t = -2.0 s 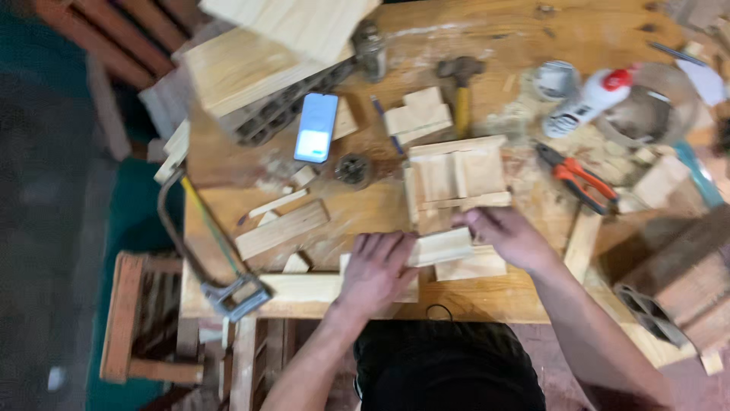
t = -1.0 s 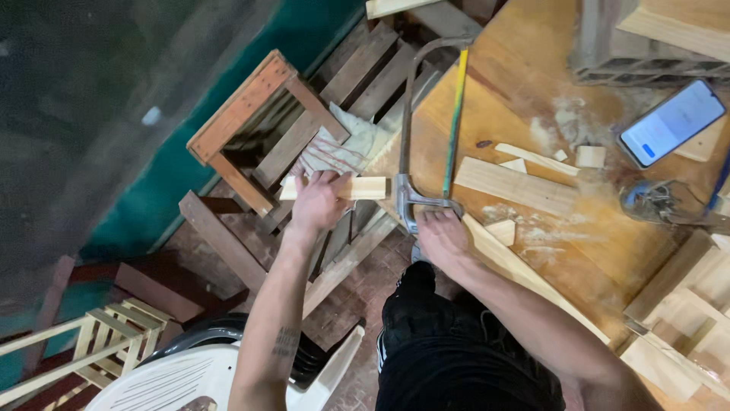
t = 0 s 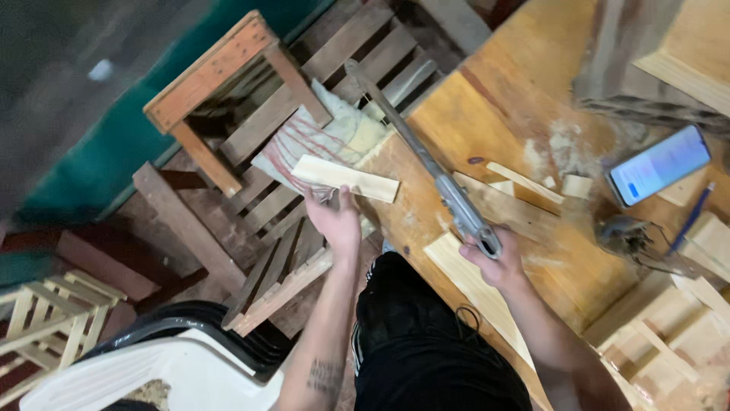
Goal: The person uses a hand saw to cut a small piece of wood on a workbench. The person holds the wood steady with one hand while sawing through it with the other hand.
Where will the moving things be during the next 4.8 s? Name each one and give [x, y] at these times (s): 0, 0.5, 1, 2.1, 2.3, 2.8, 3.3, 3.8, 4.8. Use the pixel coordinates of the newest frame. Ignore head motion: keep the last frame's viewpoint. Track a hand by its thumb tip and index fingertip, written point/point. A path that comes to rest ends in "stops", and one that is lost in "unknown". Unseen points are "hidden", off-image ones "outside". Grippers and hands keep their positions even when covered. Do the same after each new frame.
small pale wooden slat: [346, 179] [344, 177] [338, 174] [338, 168] [338, 169] [338, 169] [338, 170] [339, 169] [326, 180]
metal hacksaw: [427, 163] [389, 166] [385, 165] [392, 177] [390, 177] [393, 177] [395, 175] [392, 178] [359, 177]
left hand: [348, 191]/[308, 189] [372, 177]/[346, 194] [385, 182]/[349, 157] [388, 184]/[350, 153] [388, 184]/[350, 154] [388, 184]/[351, 154] [390, 184]/[351, 154] [377, 178]/[352, 155] [345, 168]/[338, 167]
right hand: [459, 247]/[471, 251] [434, 240]/[449, 248] [435, 245]/[453, 251] [441, 275]/[452, 274] [438, 275]/[450, 276] [441, 273]/[454, 273] [444, 272]/[455, 272] [425, 281]/[436, 280] [402, 278]/[413, 280]

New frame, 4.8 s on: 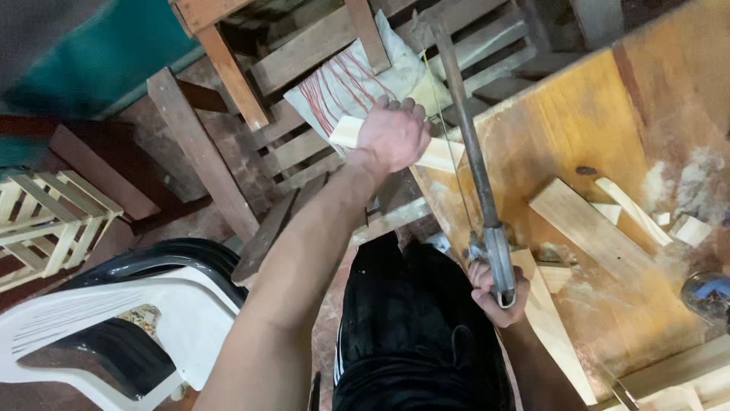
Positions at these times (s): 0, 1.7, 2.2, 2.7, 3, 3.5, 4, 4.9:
metal hacksaw: [468, 160] [477, 174] [482, 181] [479, 180] [472, 136] [493, 183] [478, 158] [494, 140]
left hand: [427, 135]/[414, 130] [437, 130]/[427, 143] [432, 127]/[426, 157] [430, 130]/[427, 152] [433, 131]/[430, 153] [428, 127]/[428, 150] [431, 130]/[428, 152] [431, 156]/[413, 150]
right hand: [472, 288]/[484, 293] [479, 306]/[488, 314] [483, 318]/[503, 327] [485, 325]/[502, 327] [519, 272]/[503, 254] [549, 303]/[531, 283] [491, 297]/[503, 298] [506, 302]/[517, 299]

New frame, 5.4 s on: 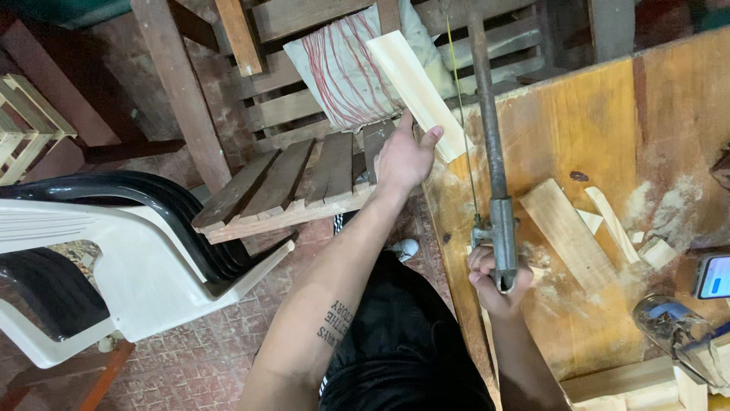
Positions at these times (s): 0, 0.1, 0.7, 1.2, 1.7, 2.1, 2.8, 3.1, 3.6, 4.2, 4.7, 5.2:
small pale wooden slat: [419, 97] [419, 96] [421, 96] [421, 95] [417, 102] [421, 103] [421, 103] [421, 103] [421, 103] [421, 103] [421, 104] [421, 115]
metal hacksaw: [482, 128] [483, 133] [478, 144] [480, 146] [480, 145] [478, 146] [470, 166] [466, 172] [466, 170] [469, 164] [471, 161] [480, 164]
left hand: [441, 128]/[414, 110] [442, 128]/[417, 109] [440, 129]/[415, 117] [444, 131]/[409, 112] [455, 160]/[446, 104] [406, 77]/[398, 25] [359, 60]/[390, 27] [344, 51]/[369, 27] [351, 48]/[381, 36] [326, 64]/[370, 41] [457, 157]/[448, 87] [460, 160]/[446, 94]
right hand: [473, 271]/[484, 277] [470, 272]/[482, 278] [461, 282]/[474, 289] [457, 279]/[469, 288] [458, 277]/[470, 285] [468, 281]/[477, 285] [474, 282]/[485, 289] [469, 284]/[476, 290] [465, 282]/[473, 290] [463, 280]/[473, 286] [443, 280]/[453, 286] [449, 285]/[459, 292]

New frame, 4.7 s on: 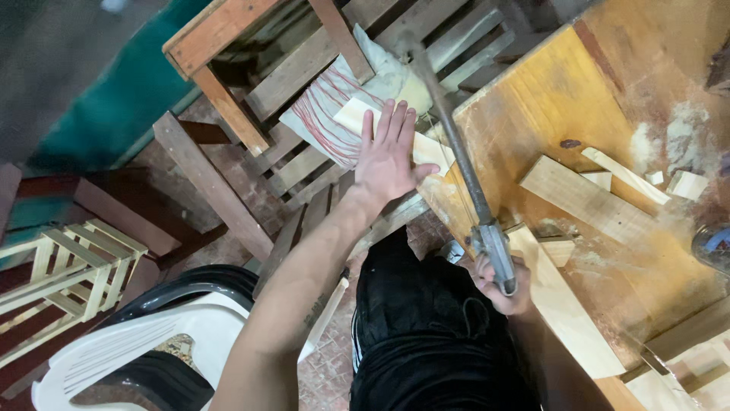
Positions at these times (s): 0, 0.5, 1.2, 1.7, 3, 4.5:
metal hacksaw: [459, 166] [467, 166] [470, 188] stops
right hand: [472, 280]/[484, 283] [479, 284]/[491, 287] [477, 300]/[490, 304] [477, 294]/[489, 298] [488, 289]/[498, 294] [499, 287]/[511, 292]

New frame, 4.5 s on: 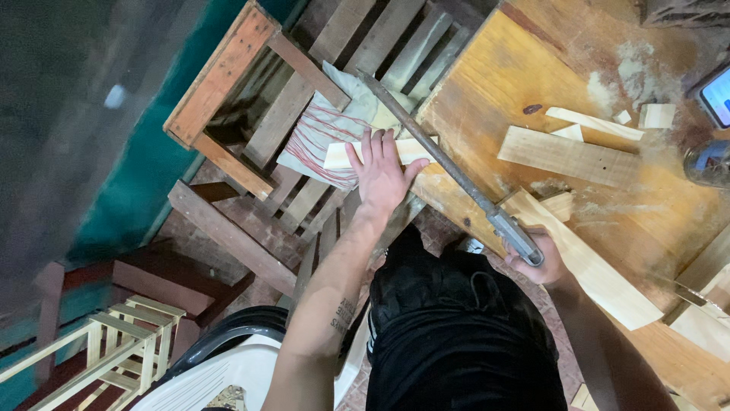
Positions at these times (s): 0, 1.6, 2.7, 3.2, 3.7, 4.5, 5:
small pale wooden slat: [382, 153] [367, 152] [365, 155] [366, 157] [366, 158] [365, 154] [351, 151]
metal hacksaw: [451, 171] [408, 115] [400, 116] [403, 118] [405, 123] [412, 128] [397, 122]
left hand: [427, 162]/[391, 130] [388, 131]/[388, 147] [388, 132]/[389, 152] [385, 134]/[387, 153] [386, 133]/[388, 150] [390, 133]/[392, 149] [353, 153]/[368, 158]
right hand: [505, 256]/[518, 258] [465, 202]/[468, 198] [462, 202]/[465, 197] [472, 200]/[469, 189] [469, 211]/[471, 205] [481, 214]/[486, 210] [455, 222]/[466, 218]

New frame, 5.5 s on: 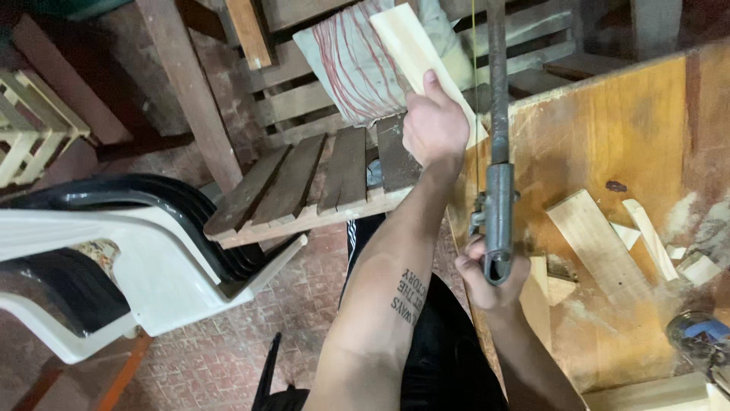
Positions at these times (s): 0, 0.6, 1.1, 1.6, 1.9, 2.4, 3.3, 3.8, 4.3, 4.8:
small pale wooden slat: [429, 78] [426, 89] [419, 79] [419, 87] [426, 77] [421, 91] [424, 105] [428, 101] [428, 102] [425, 113]
metal hacksaw: [492, 108] [504, 64] [492, 107] [496, 122] [500, 79] [494, 73] [492, 83] [491, 82] [498, 76] [498, 114]
left hand: [424, 74]/[432, 102] [422, 82]/[424, 101] [423, 84]/[419, 105] [427, 93]/[424, 113] [434, 87]/[430, 108] [418, 89]/[416, 102] [466, 98]/[458, 124] [468, 98]/[462, 122] [470, 100]/[462, 120] [471, 117]/[443, 124]
right hand: [473, 251]/[473, 244] [470, 202]/[482, 200] [471, 248]/[480, 250] [463, 259]/[473, 256] [475, 211]/[484, 204] [473, 215]/[482, 211] [483, 224]/[490, 221] [484, 221]/[490, 224] [500, 205]/[508, 208] [507, 255]/[512, 258]

